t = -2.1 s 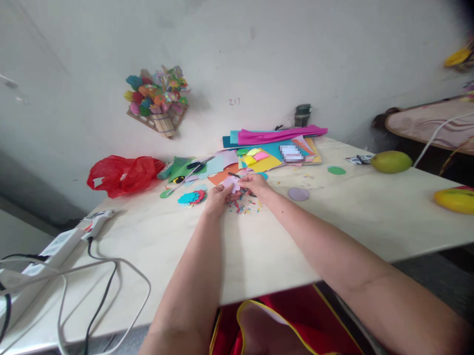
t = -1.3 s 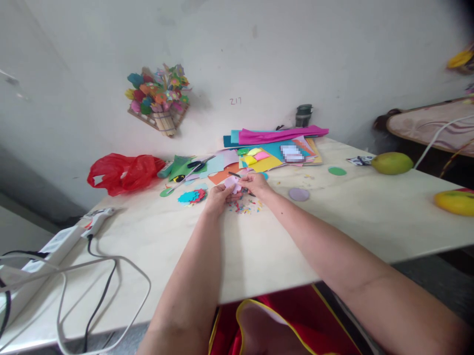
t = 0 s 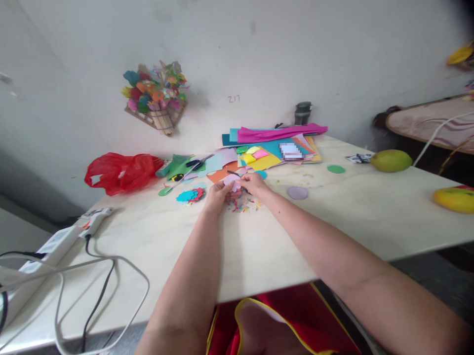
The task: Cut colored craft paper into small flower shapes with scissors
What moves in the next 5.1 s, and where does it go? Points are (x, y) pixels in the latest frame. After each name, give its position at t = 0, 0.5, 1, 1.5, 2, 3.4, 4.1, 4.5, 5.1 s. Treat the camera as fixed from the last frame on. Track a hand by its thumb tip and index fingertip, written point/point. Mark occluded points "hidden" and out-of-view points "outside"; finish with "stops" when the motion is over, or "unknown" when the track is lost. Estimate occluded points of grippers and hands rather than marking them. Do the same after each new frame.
lilac paper flower cutout: (232, 181) (232, 180) (225, 178) (221, 177) stops
left hand: (235, 181)/(235, 183) (236, 185)/(235, 185) (230, 180)/(227, 182) (225, 178)/(223, 179) stops
right hand: (235, 181)/(238, 186) (235, 179)/(239, 185) (252, 190)/(250, 184) (247, 186)/(247, 181) (233, 184)/(237, 187) (233, 186)/(238, 188) (232, 189)/(236, 189) stops

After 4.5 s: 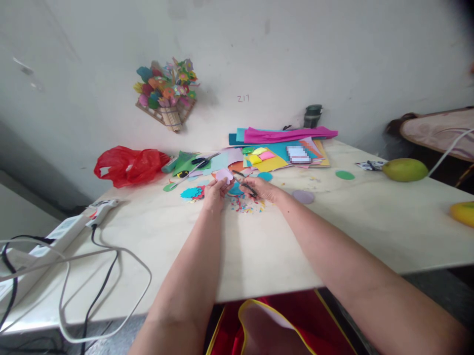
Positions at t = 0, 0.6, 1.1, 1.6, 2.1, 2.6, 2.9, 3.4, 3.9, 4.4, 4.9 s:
right hand: (237, 189)/(241, 189) (240, 190)/(240, 188) (237, 190)/(241, 189) (237, 186)/(242, 188) (235, 183)/(240, 188) (232, 181)/(236, 187) (232, 178)/(235, 187) (233, 176)/(233, 188) (233, 177)/(232, 188) (230, 178)/(232, 188) (236, 175)/(239, 182)

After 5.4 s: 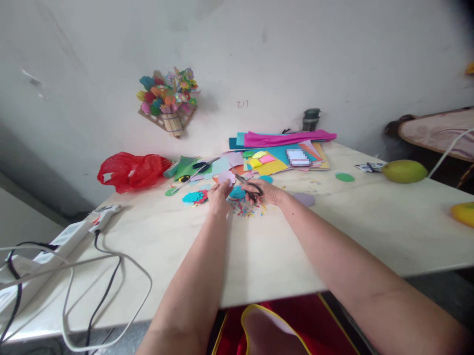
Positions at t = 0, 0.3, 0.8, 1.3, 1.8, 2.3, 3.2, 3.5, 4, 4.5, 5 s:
lilac paper flower cutout: (227, 177) (227, 178) (229, 178) (218, 181) (219, 180) (239, 185) (240, 186) (237, 185) (228, 180) stops
left hand: (231, 179)/(228, 180) (230, 179)/(228, 180) (233, 179)/(232, 178) (225, 178)/(223, 184) (226, 178)/(224, 183) (242, 188)/(241, 191) (242, 189)/(242, 191) (240, 187)/(239, 188) (232, 180)/(229, 183) stops
right hand: (241, 187)/(244, 192) (241, 187)/(244, 192) (241, 184)/(246, 184) (240, 184)/(240, 182) (237, 189)/(242, 187) (245, 178)/(248, 177) (246, 185)/(246, 177) (245, 185)/(246, 177) (240, 184)/(246, 190) (239, 192)/(244, 194) (238, 192)/(245, 195)

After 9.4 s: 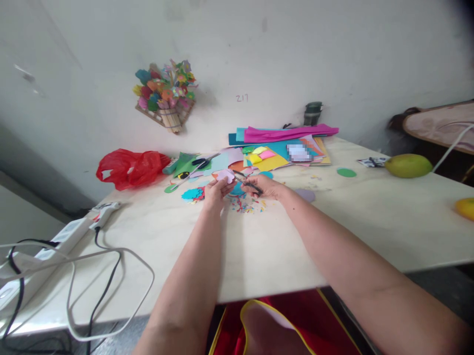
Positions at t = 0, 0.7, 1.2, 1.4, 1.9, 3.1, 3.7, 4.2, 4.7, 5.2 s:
lilac paper flower cutout: (226, 177) (227, 177) (228, 176) (228, 176) (227, 177) (244, 185) (234, 179) (224, 176) (218, 175) (221, 175)
black-handled scissors: (248, 182) (247, 182) (245, 183) (244, 184) (240, 185) (251, 172) (249, 175) (245, 180) (243, 183) (243, 186)
left hand: (229, 178)/(228, 177) (229, 178)/(228, 178) (231, 176)/(228, 181) (230, 177)/(229, 182) (231, 178)/(229, 184) (246, 187)/(243, 189) (235, 180)/(233, 180) (229, 174)/(227, 177) (223, 172)/(220, 176) (224, 175)/(222, 176)
right hand: (240, 190)/(242, 189) (236, 186)/(240, 187) (232, 184)/(239, 187) (230, 184)/(237, 187) (227, 185)/(234, 188) (245, 179)/(247, 172) (240, 181)/(244, 175) (235, 182)/(240, 186) (235, 189)/(241, 192) (234, 190)/(241, 194)

